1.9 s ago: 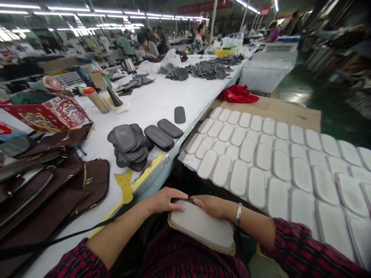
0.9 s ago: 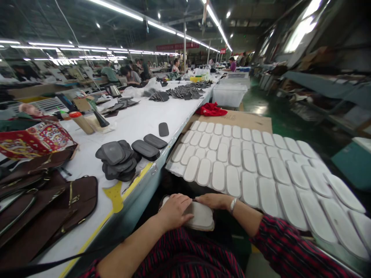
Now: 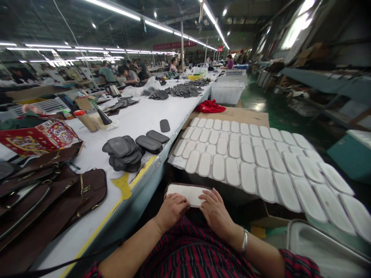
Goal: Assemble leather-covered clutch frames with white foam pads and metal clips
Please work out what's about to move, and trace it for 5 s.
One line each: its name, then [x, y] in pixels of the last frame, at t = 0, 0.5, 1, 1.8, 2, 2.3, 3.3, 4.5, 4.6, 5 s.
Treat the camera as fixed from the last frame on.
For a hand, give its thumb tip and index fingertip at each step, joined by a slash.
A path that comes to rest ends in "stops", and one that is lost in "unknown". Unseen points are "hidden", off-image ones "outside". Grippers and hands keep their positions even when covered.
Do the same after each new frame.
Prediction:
oval clutch frame with white foam pad: [190, 195] [189, 195] [182, 194] [173, 190] [185, 193] [185, 193] [189, 191] stops
yellow plastic scraper: [123, 185] [123, 185] [123, 185] [118, 187] [142, 192] [177, 200] [222, 192] [219, 201] [223, 204] [223, 204]
left hand: [189, 208]/[190, 206] [181, 199]/[178, 184] [171, 200]/[166, 184] [122, 205]/[128, 190] unknown
right hand: [203, 207]/[199, 209] [203, 203]/[200, 184] [177, 205]/[178, 177] [179, 196]/[175, 186] unknown

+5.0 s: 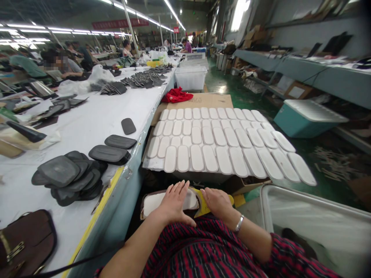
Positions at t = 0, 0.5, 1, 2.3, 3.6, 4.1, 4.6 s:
oval clutch frame with white foam pad: [168, 203] [166, 202] [165, 202] [166, 205] [168, 208] [166, 210] [168, 214]
yellow plastic scraper: [206, 202] [203, 201] [202, 200] [167, 187] [168, 190] [192, 225] hidden
left hand: [195, 228]/[189, 184] [196, 220]/[189, 180] [195, 218]/[188, 178] [129, 203]/[145, 194] [139, 200]/[150, 195] [152, 197]/[153, 197] [144, 205]/[151, 197]
right hand: [203, 191]/[207, 198] [202, 190]/[205, 198] [199, 189]/[204, 196] [161, 180]/[172, 183] [160, 185]/[170, 189] [197, 214]/[198, 213] unknown

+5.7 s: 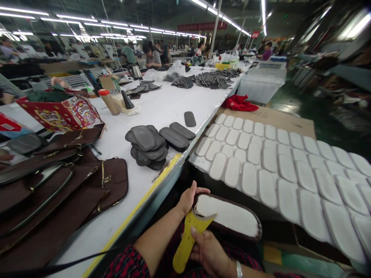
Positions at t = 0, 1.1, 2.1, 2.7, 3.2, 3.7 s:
oval clutch frame with white foam pad: [227, 216] [226, 217] [218, 208] stops
yellow plastic scraper: [191, 235] [220, 259] [248, 254] [234, 260] [170, 218] [149, 195]
left hand: [194, 183]/[209, 192] [216, 193]/[214, 200] [209, 216]/[199, 194] [189, 216]/[185, 197] [163, 202]/[164, 197] [149, 176]/[136, 174]
right hand: [192, 227]/[187, 233] [212, 242]/[207, 244] [236, 241]/[239, 260] [225, 242]/[218, 258] [214, 253]/[211, 249] [297, 237]/[284, 228]

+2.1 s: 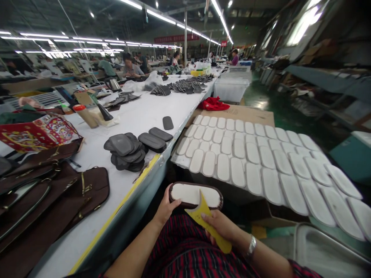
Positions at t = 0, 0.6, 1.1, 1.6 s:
yellow plastic scraper: [206, 219] [188, 221] [139, 202] [126, 191]
left hand: [180, 199]/[174, 184] [161, 201]/[161, 189] [138, 194]/[140, 192] [127, 177]/[115, 178]
right hand: [200, 213]/[204, 227] [186, 212]/[185, 228] [182, 225]/[182, 225] [247, 201]/[243, 198]

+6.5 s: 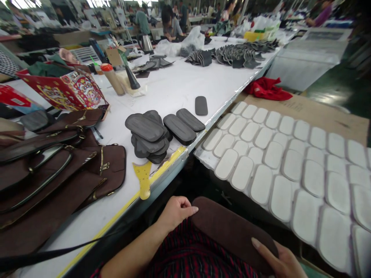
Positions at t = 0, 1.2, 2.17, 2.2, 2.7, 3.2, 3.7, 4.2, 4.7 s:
brown oval leather panel: [233, 233] [232, 231] [231, 230] [230, 229] [234, 233] [230, 226] [237, 232] [233, 228] [233, 228]
left hand: [198, 208]/[191, 213] [197, 208]/[190, 213] [195, 207]/[195, 200] [195, 207]/[197, 199] [219, 246]/[224, 225] [242, 260]/[240, 233] [225, 245]/[233, 222] [230, 252]/[233, 223] [242, 256]/[249, 229]

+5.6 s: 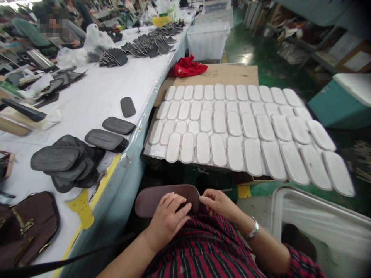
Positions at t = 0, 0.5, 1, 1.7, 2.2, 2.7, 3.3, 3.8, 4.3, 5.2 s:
brown oval leather panel: [168, 202] [167, 202] [165, 201] [161, 204] [164, 206] [161, 206] [166, 203] [162, 202] [168, 202] [166, 203]
left hand: [188, 215]/[192, 206] [184, 219]/[193, 214] [183, 219]/[191, 211] [146, 223]/[133, 197] [145, 220]/[134, 198] [137, 216]/[136, 199] [137, 209]/[138, 197] [143, 197]/[144, 187] [144, 200]/[142, 189] [178, 210]/[171, 187]
right hand: [200, 197]/[205, 204] [196, 199]/[203, 204] [189, 188]/[188, 196] [173, 219]/[172, 194] [151, 220]/[149, 194] [137, 227]/[130, 200] [182, 196]/[186, 185] [160, 196]/[171, 192] [194, 200]/[191, 192] [189, 191]/[192, 199]

